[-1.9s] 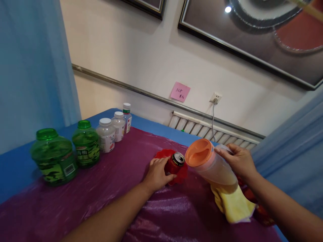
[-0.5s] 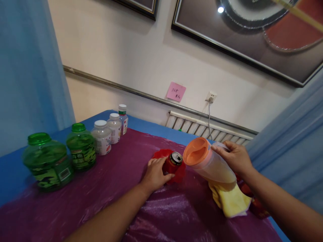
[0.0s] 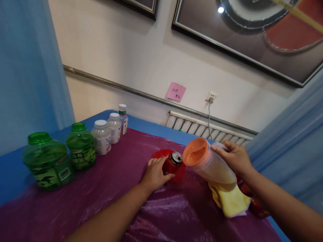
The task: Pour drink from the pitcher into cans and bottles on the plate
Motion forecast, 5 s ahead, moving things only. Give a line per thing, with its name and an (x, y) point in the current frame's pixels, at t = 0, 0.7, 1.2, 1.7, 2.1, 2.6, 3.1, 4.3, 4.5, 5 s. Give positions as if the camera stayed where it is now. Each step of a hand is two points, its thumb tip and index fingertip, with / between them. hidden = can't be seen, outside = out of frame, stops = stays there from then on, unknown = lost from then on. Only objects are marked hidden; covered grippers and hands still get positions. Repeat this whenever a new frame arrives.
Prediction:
clear pitcher with orange lid: (210, 164) (210, 164) (210, 164) (211, 164) (211, 164) (211, 164) (211, 164) (209, 166) (206, 162) (204, 149)
left hand: (173, 176)/(170, 160) (173, 176)/(170, 160) (173, 177)/(170, 160) (172, 177)/(169, 160) (173, 177)/(170, 160) (173, 177)/(170, 160) (173, 177)/(170, 160) (173, 177)/(171, 161) (173, 175)/(170, 159) (171, 169)/(167, 155)
right hand: (211, 147)/(225, 155) (211, 146)/(226, 155) (212, 146)/(226, 155) (212, 146)/(225, 155) (212, 146)/(225, 155) (212, 147)/(226, 156) (212, 147)/(226, 156) (212, 148)/(227, 158) (220, 145)/(226, 154) (223, 142)/(223, 152)

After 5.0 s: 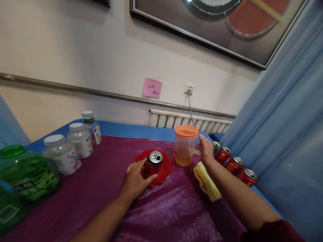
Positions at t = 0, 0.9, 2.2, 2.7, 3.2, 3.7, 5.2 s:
red can with black rim: (152, 165) (154, 164) (155, 163) (155, 162) (156, 167) (172, 165) (268, 204)
yellow cloth: (207, 182) (217, 171) (217, 199) (213, 216) (213, 223) stops
left hand: (154, 174)/(149, 160) (157, 171)/(149, 158) (159, 171)/(149, 159) (159, 171)/(150, 159) (159, 175)/(151, 161) (160, 177)/(155, 157) (150, 162)/(149, 155)
right hand: (201, 134)/(203, 145) (208, 185)/(207, 176) (202, 198)/(198, 196) (195, 225)/(192, 198) (173, 186)/(174, 167) (165, 175)/(172, 156) (268, 217)/(263, 218)

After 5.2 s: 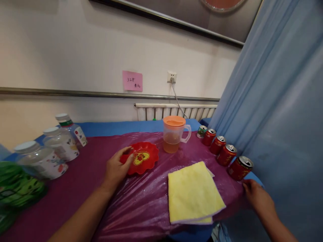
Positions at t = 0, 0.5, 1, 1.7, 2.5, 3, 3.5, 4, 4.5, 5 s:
clear pitcher with orange lid: (173, 134) (173, 134) (173, 134) (173, 134) (173, 134) (173, 134) (173, 134) (173, 134) (170, 137) (166, 135)
green plastic bottle: (6, 220) (6, 220) (6, 220) (6, 220) outside outside (129, 146) (133, 153) (136, 155) (138, 156)
left hand: (132, 154)/(131, 149) (124, 152)/(119, 144) (97, 146)/(97, 145) (97, 163)/(98, 161) unknown
right hand: (245, 183)/(243, 184) (150, 230)/(140, 220) outside outside (161, 183)/(159, 187) (175, 177)/(173, 180) (191, 132)/(193, 131) (188, 124)/(187, 129) (183, 125)/(186, 135) (170, 111)/(180, 120)

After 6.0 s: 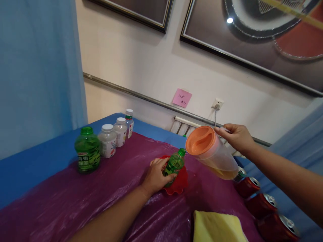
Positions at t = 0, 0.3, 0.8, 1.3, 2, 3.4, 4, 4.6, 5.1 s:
clear pitcher with orange lid: (211, 153) (212, 151) (213, 151) (215, 151) (216, 152) (217, 152) stops
right hand: (213, 129)/(228, 138) (213, 127)/(229, 136) (214, 126)/(230, 136) (215, 127)/(229, 136) (216, 127)/(232, 136) (217, 127)/(235, 136) stops

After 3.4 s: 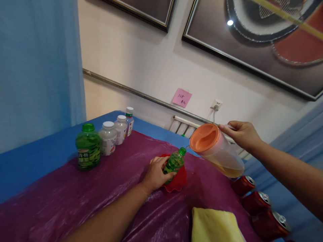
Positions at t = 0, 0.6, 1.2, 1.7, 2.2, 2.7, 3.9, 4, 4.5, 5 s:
clear pitcher with orange lid: (216, 151) (217, 150) (218, 150) (218, 150) (218, 151) (218, 151) (214, 153) (214, 153) (214, 154) (210, 158)
right hand: (217, 126)/(234, 135) (218, 126)/(236, 135) (218, 126)/(234, 135) (218, 126)/(234, 135) (217, 126)/(235, 135) (217, 126)/(236, 135) (214, 129)/(228, 138) (213, 129)/(229, 138) (213, 130)/(230, 138) (219, 135)/(228, 146)

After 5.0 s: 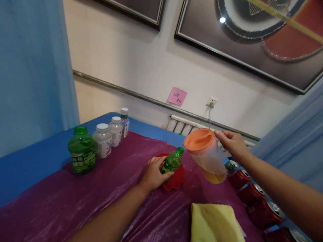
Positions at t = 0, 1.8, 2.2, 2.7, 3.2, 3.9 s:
clear pitcher with orange lid: (206, 155) (209, 163) stops
green plastic bottle: (172, 163) (201, 173) (262, 176) (227, 151) (228, 156) (228, 156)
left hand: (172, 173)/(170, 157) (181, 182)/(177, 158) (177, 175)/(175, 162) unknown
right hand: (214, 132)/(223, 143) (187, 189)/(192, 170) (242, 179)/(250, 177) (217, 154)/(224, 155) (223, 160)/(228, 160) (184, 195)/(178, 196)

